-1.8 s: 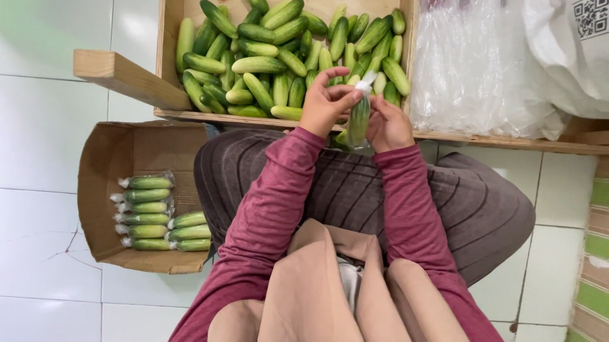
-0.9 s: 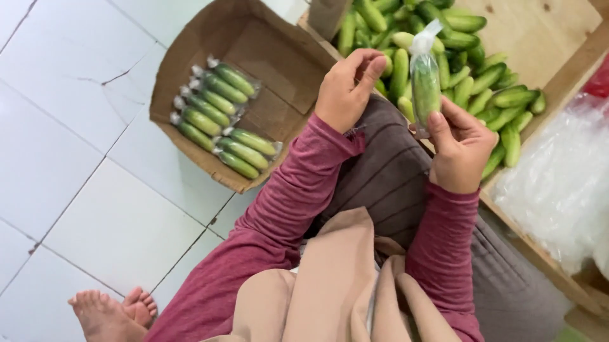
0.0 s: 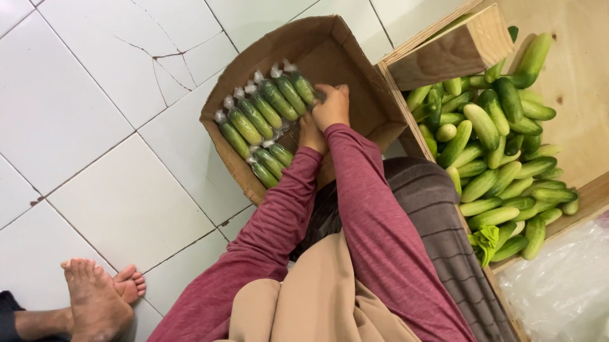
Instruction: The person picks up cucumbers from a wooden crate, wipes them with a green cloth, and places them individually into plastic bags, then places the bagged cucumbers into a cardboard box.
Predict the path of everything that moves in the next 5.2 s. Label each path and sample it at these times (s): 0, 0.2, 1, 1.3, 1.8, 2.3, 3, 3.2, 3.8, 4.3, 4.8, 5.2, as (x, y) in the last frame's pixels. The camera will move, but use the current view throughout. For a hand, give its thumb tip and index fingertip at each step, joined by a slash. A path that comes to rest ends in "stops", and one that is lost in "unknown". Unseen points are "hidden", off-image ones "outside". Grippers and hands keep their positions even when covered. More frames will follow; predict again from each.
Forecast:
bagged cucumber: (302, 87) (299, 82) (304, 70) stops
green cloth: (483, 243) (483, 243) (483, 243) (483, 243) (483, 243) (504, 251) (523, 242) (536, 245) (538, 243) (554, 263) (596, 267) (599, 256)
dark green cucumber: (508, 99) (508, 99) (508, 99) (508, 99) (508, 99) (508, 99) (508, 99) (508, 99) (526, 77) (583, 203) (507, 207) (507, 231)
left hand: (331, 124)/(310, 113) (331, 122)/(313, 110) (337, 113)/(328, 101) (372, 116)/(365, 104) (552, 229)/(545, 207) (485, 228)/(496, 219) (552, 203)/(550, 199) (556, 141)/(561, 130) (533, 74)/(517, 72) outside (529, 195)/(529, 193) (542, 220)/(540, 220)
right hand: (315, 101)/(317, 88) (314, 99)/(313, 86) (325, 91)/(333, 68) (465, 139)/(480, 116) (584, 276)/(583, 267) (522, 243)/(523, 236) (524, 241)/(521, 234) (534, 243)/(531, 237) (531, 241)/(527, 236) (549, 253)/(557, 244) (556, 263)/(595, 255) (571, 259)/(594, 244)

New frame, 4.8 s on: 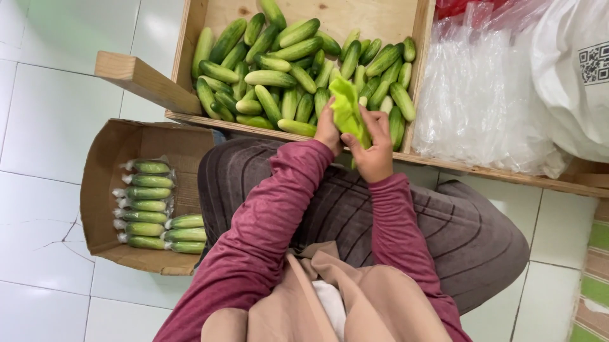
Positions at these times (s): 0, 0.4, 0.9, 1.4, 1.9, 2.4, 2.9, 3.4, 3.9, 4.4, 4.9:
green cloth: (348, 114) (361, 101) (335, 104) (336, 110) (366, 96) (364, 99) (341, 109) (343, 110) (379, 101) (380, 103) (381, 106)
dark green cucumber: (341, 116) (354, 132) (356, 130) (358, 128) (360, 126) (356, 123) (355, 102) (355, 103) (363, 132) stops
left hand: (337, 96)/(347, 91) (360, 103)/(368, 101) (314, 87)/(321, 84) (329, 95)/(337, 93) (365, 98)/(370, 94) (365, 97)/(371, 91) (346, 90)/(352, 89) (347, 89)/(349, 87) (375, 104)/(374, 103) (369, 107)/(376, 101) (377, 106)/(379, 96)
right hand: (346, 133)/(361, 102) (370, 115)/(375, 90) (346, 128)/(339, 141) (344, 132)/(340, 111) (377, 111)/(379, 85) (370, 116)/(376, 95) (348, 124)/(347, 111) (351, 124)/(346, 112) (389, 112)/(395, 93) (384, 109)/(393, 89) (386, 107)/(393, 90)

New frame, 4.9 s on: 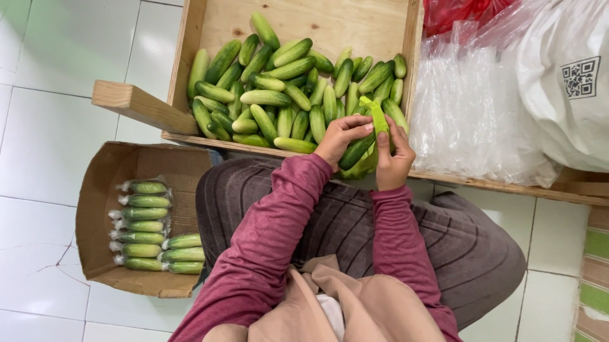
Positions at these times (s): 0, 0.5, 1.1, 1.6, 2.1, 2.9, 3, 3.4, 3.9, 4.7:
green cloth: (377, 128) (334, 132) (349, 119) (350, 128) (347, 122) (324, 137) (329, 134) (356, 119) (332, 128) (334, 128)
dark green cucumber: (358, 149) (342, 114) (346, 144) (343, 129) (344, 141) (330, 122) (338, 118) (348, 142) (338, 116) (344, 128)
left hand: (373, 127)/(374, 117) (333, 108)/(340, 101) (350, 114)/(353, 104) (332, 99)/(334, 96) (339, 104)/(347, 101) (317, 108)/(328, 104) (327, 107)/(340, 100) (359, 116)/(362, 106) (321, 103)/(334, 100) (334, 105)/(341, 102)
right hand: (382, 129)/(388, 112) (337, 152)/(339, 136) (356, 138)/(361, 116) (346, 145)/(357, 118) (358, 142)/(357, 117) (334, 152)/(330, 134) (336, 150)/(340, 129) (363, 140)/(369, 117) (339, 147)/(344, 122) (350, 143)/(344, 124)

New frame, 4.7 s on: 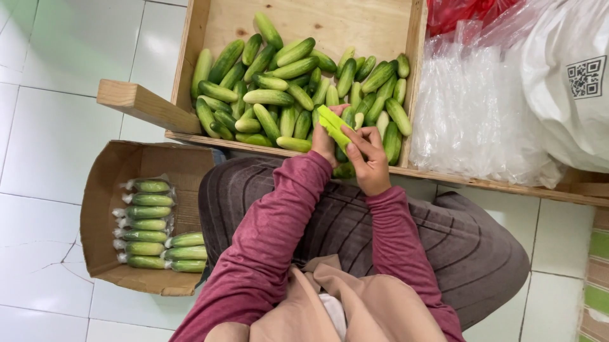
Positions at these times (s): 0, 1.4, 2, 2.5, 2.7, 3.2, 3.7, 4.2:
green cloth: (335, 128) (327, 138) (356, 132) (366, 124) (347, 132) (381, 120) (353, 140) (381, 132)
dark green cucumber: (345, 128) (328, 119) (342, 127) (357, 137) (338, 126) (361, 142) (344, 124) (362, 146)
left hand: (335, 105)/(342, 102) (318, 108)/(323, 102) (355, 112)/(353, 109) (362, 112)/(354, 99) (341, 100)/(336, 94) (373, 125)/(374, 112) (334, 106)/(339, 99) (375, 124)/(380, 112)
right hand: (350, 142)/(345, 124) (336, 154)/(336, 136) (356, 141)/(366, 120) (365, 133)/(373, 111) (341, 150)/(357, 118) (375, 139)/(376, 114) (355, 147)/(357, 125) (386, 133)/(390, 118)

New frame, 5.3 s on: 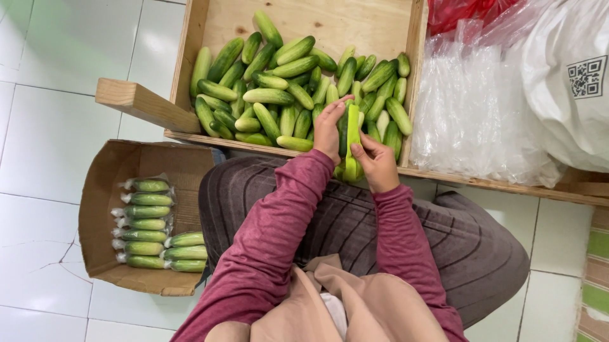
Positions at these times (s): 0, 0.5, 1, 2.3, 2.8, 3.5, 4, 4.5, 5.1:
green cloth: (352, 141) (375, 143) (383, 145) (364, 139) (365, 138) (371, 129) (384, 129) (378, 159) (378, 159)
dark green cucumber: (343, 128) (363, 150) (368, 156) (355, 123) (357, 122) (358, 128) (367, 138) (448, 188) (475, 178)
left hand: (342, 105)/(350, 96) (377, 123)/(383, 112) (389, 135)/(395, 123) (364, 114)/(357, 96) (354, 102)/(369, 97) (357, 114)/(351, 112) (361, 118)/(367, 115) (436, 123)/(443, 122) (472, 120)/(471, 106)
right hand: (350, 142)/(353, 125) (387, 132)/(377, 129) (405, 130)/(390, 124) (369, 135)/(360, 128) (369, 136)/(360, 134) (385, 126)/(378, 129) (386, 136)/(375, 130) (461, 186)/(440, 176) (487, 180)/(469, 166)

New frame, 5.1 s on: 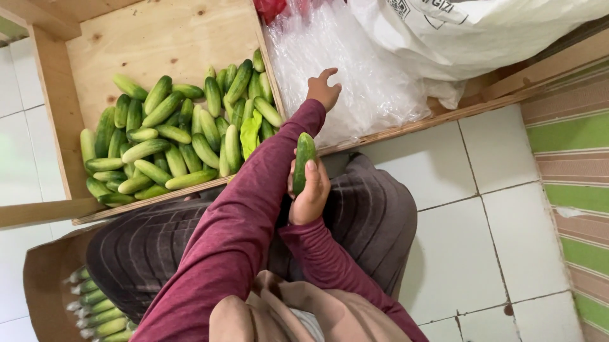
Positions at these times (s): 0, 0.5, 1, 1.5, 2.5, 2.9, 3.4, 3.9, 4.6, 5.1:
dark green cucumber: (304, 162) (304, 158) (304, 159) (302, 162) (251, 169) (194, 197) (118, 242) (117, 246) (154, 222) (137, 231)
clear plastic bag: hidden hidden (333, 86) (281, 90) (84, 179) (157, 183) (174, 196) (187, 204) (162, 224) (163, 228)
left hand: (341, 85)/(337, 72) (328, 78)/(319, 86) (331, 80)/(325, 89) (271, 78)/(265, 69) (83, 189)/(111, 198) (136, 199)/(167, 205) (158, 208)/(166, 202) (186, 207)/(168, 189) (167, 225)/(159, 205) (173, 236)/(166, 204)
right hand: (311, 161)/(297, 152) (309, 157)/(295, 149) (311, 157)/(296, 152) (308, 159)/(295, 167) (250, 185)/(268, 167) (204, 216)/(218, 183) (111, 265)/(146, 224) (117, 255)/(121, 228) (119, 245)/(132, 214) (104, 277)/(105, 214)

